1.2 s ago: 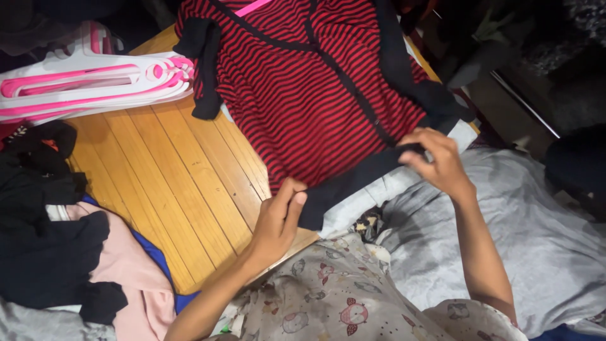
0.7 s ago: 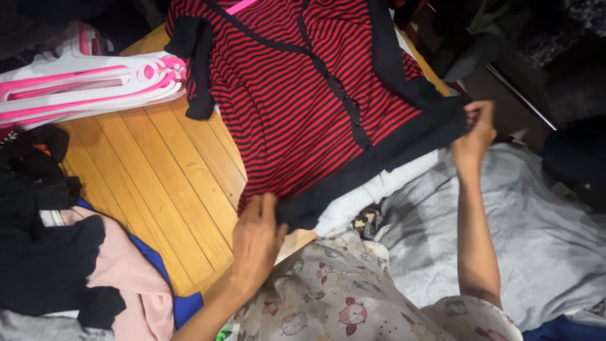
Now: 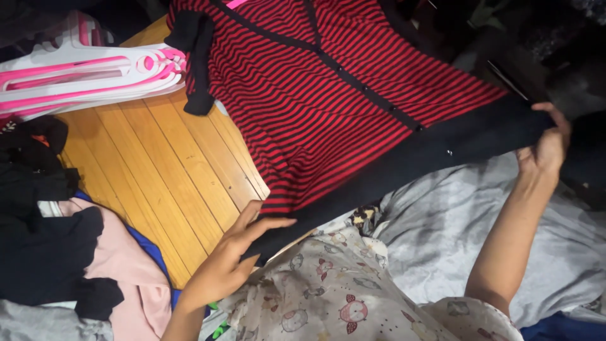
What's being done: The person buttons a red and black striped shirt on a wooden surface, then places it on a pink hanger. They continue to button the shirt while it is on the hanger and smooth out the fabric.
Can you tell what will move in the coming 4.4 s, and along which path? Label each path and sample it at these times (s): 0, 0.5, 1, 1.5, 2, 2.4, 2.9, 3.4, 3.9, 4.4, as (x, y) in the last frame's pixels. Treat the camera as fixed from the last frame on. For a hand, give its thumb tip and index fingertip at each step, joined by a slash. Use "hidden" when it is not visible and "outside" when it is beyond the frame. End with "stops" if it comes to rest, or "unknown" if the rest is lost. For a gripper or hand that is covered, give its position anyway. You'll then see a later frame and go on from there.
red and black striped shirt: (327, 104) (329, 108) (331, 101) (329, 96) (321, 87) (326, 90) (323, 76) (314, 63) (296, 45) (304, 57)
left hand: (248, 259)/(293, 224) (300, 254)/(280, 254) (271, 137)/(256, 116) (248, 91)/(222, 64) (218, 86)/(179, 55) (221, 96)/(208, 78) (185, 67)/(178, 51) (185, 40)/(186, 41) (163, 18)/(180, 48) (266, 123)/(260, 127)
right hand: (542, 121)/(536, 108) (490, 134)/(476, 131) (417, 99)/(418, 87) (375, 14)/outside outside outside outside outside outside outside

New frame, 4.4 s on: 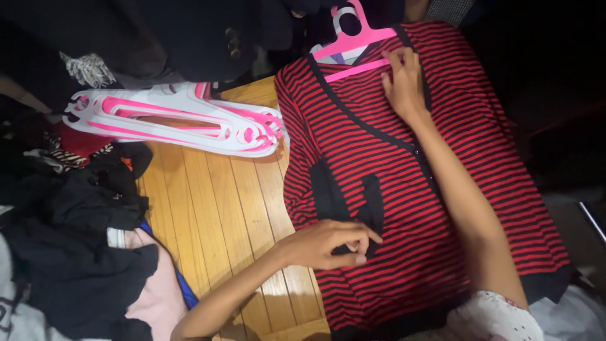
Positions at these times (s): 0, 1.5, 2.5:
red and black striped shirt: (409, 180) (415, 203) (419, 210)
left hand: (366, 259)/(356, 256) (321, 176)/(323, 161) (329, 156)/(319, 161)
right hand: (385, 72)/(383, 50) (439, 268)/(442, 272) (391, 333)/(379, 306)

